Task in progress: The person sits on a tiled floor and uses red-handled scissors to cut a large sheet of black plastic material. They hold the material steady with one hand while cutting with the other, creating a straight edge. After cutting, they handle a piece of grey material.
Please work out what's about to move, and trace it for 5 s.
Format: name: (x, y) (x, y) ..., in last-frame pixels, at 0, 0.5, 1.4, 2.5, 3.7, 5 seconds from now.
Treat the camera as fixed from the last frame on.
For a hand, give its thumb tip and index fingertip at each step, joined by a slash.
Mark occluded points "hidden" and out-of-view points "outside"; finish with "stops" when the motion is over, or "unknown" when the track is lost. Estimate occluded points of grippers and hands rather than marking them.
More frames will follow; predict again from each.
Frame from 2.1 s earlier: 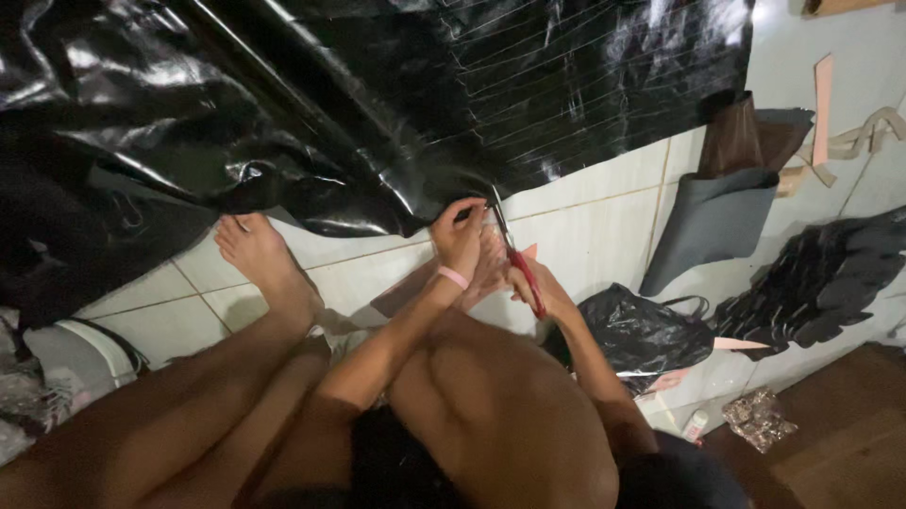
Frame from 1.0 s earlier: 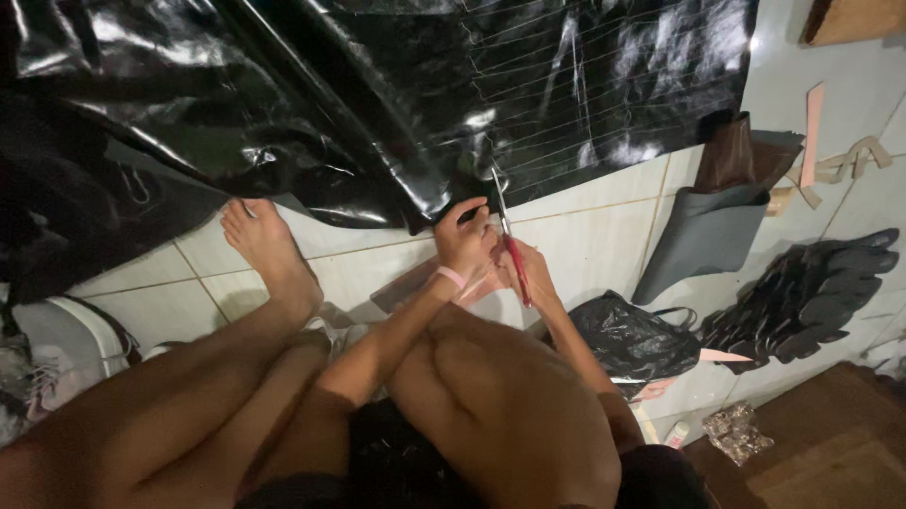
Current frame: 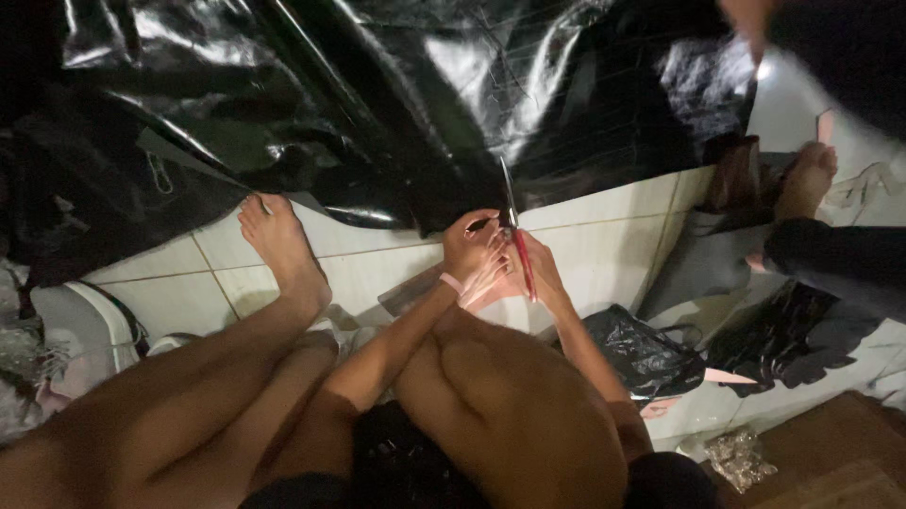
red-handled scissors: (515, 228) (511, 217) (511, 197) (506, 191) (492, 187) (534, 173)
large glossy black plastic sheet: (422, 105) (421, 105) (418, 103) (416, 101) (412, 90) (418, 86)
left hand: (497, 221)/(498, 216) (495, 223)/(496, 217) (493, 228)/(496, 220) (490, 232)/(492, 226) (458, 153)/(431, 103) (538, 208)/(538, 156)
right hand: (508, 245)/(504, 237) (503, 235)/(501, 235) (501, 224)/(506, 223) (496, 209)/(497, 218) (479, 213)/(486, 215) (506, 215)/(508, 184)

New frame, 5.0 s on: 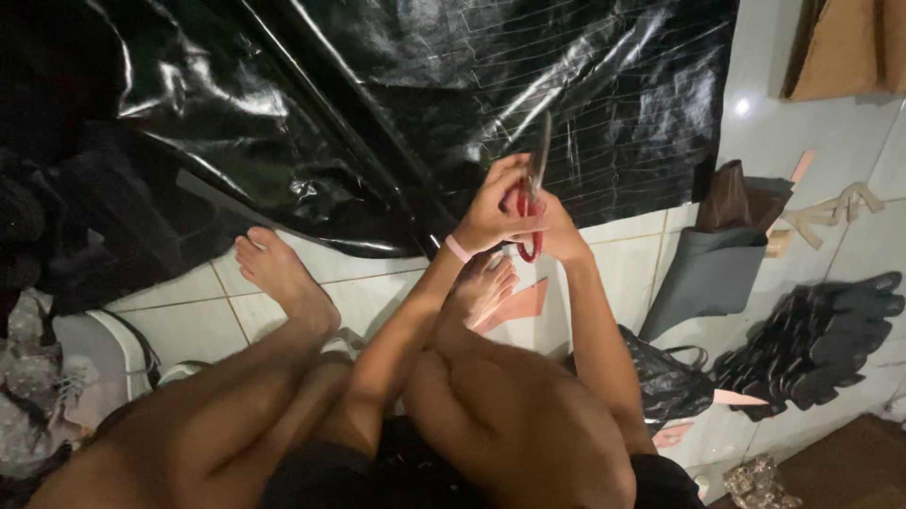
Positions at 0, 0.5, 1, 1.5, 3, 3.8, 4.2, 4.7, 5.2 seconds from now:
red-handled scissors: (534, 191) (520, 197) (527, 200) (505, 226) (492, 217) (489, 223) (488, 231) (483, 231) (484, 221)
large glossy black plastic sheet: (425, 116) (420, 118) (415, 118) (412, 122) (410, 127) (407, 127) stops
left hand: (538, 221)/(536, 174) (499, 234)/(477, 186) (467, 221)/(467, 197) (478, 230)/(480, 205) (416, 150)/(393, 111) (416, 152)/(391, 110) (415, 159)/(389, 119) stops
right hand: (509, 231)/(510, 203) (496, 207)/(518, 199) (512, 214)/(514, 227) (497, 241)/(496, 252) (487, 234)/(490, 250) (482, 238)/(483, 251) (485, 246)/(484, 258) (474, 245)/(479, 254) (477, 234)/(480, 244)

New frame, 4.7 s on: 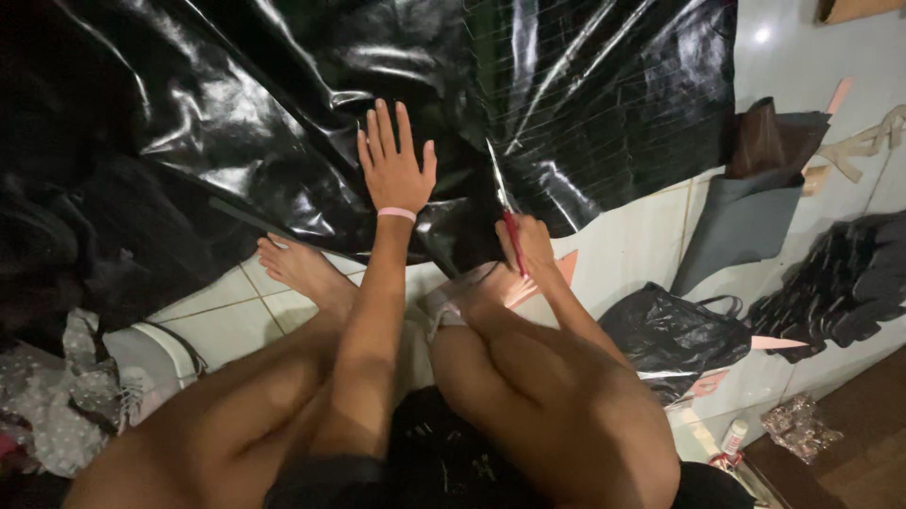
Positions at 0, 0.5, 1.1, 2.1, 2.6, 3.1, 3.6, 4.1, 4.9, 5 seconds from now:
red-handled scissors: (505, 208) (506, 198) (500, 183) (490, 138) (486, 124) (483, 105) (480, 87) (477, 69) (526, 157) (526, 154)
large glossy black plastic sheet: (422, 113) (415, 116) (414, 119) (415, 120) (415, 114) (410, 113) (408, 112) (409, 112) (407, 90) (403, 86)
left hand: (429, 142)/(397, 103) (428, 141)/(397, 103) (428, 142)/(397, 104) (427, 141)/(397, 104) (428, 140)/(396, 103) (427, 141)/(395, 105) (428, 140)/(396, 103) (437, 146)/(396, 105) (383, 114)/(368, 104) (385, 112)/(359, 102)
right hand: (498, 223)/(504, 232) (501, 213)/(504, 222) (493, 199)/(494, 206) (486, 157)/(485, 166) (480, 138)/(482, 157) (477, 122)/(474, 144) (471, 108)/(479, 138) (470, 88)/(467, 108) (513, 171)/(528, 188) (512, 172)/(525, 187)

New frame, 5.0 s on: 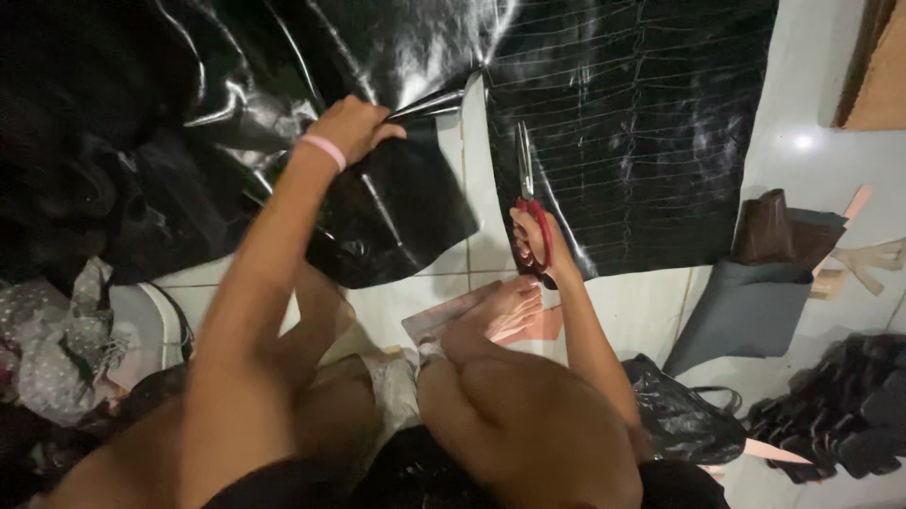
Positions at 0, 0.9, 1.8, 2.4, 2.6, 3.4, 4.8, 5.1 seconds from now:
red-handled scissors: (529, 198) (542, 206) (520, 29) (540, 108) (535, 130) (491, 179) (495, 130) (491, 115)
large glossy black plastic sheet: (428, 116) (450, 74) outside outside outside (382, 2) (400, 39) (394, 36)
left hand: (404, 134)/(385, 122) (466, 166)/(440, 105) (547, 81)/(545, 33) (503, 137)/(525, 49) (484, 69)/(481, 25) (441, 132)/(448, 100) (398, 26)/outside (394, 27)/outside
right hand: (514, 212)/(524, 228) (523, 212)/(527, 222) (563, 153)/(580, 124) (499, 130)/(514, 130) (500, 126)/(507, 143) (491, 196)/(493, 208) (483, 144)/(488, 167) (480, 128)/(484, 148)

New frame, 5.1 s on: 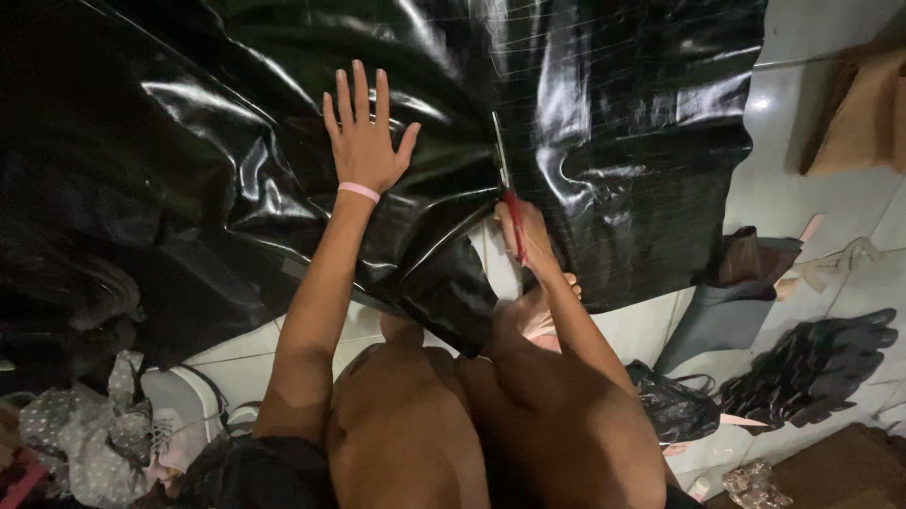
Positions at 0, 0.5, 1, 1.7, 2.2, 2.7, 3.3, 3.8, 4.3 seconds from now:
red-handled scissors: (507, 187) (504, 175) (503, 178) (504, 164) (503, 147) (503, 137) (503, 120) (500, 100) (499, 79)
right hand: (499, 203)/(500, 215) (495, 195)/(499, 217) (499, 199)/(500, 212) (495, 184)/(496, 203) (496, 169)/(499, 185) (493, 157)/(496, 176) (494, 136)/(499, 163) (489, 116)/(493, 148) (486, 97)/(489, 130)

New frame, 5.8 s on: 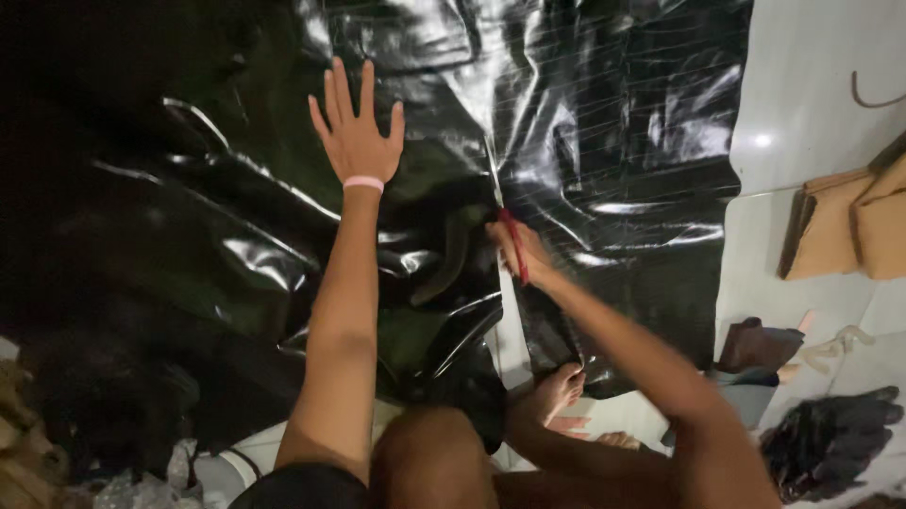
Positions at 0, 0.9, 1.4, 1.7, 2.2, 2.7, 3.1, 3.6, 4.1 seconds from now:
red-handled scissors: (501, 208) (501, 220) (499, 208) (498, 192) (498, 176) (495, 164) (491, 149) (487, 136) (484, 120)
large glossy black plastic sheet: (411, 184) (399, 166) (399, 170) (399, 170) (393, 182) stops
right hand: (490, 228)/(493, 239) (496, 235)/(499, 243) (493, 221)/(495, 234) (490, 209)/(494, 219) (488, 192)/(495, 213) (487, 178)/(493, 201) (481, 168)/(486, 189) (478, 154)/(480, 175) (474, 138)/(481, 165)

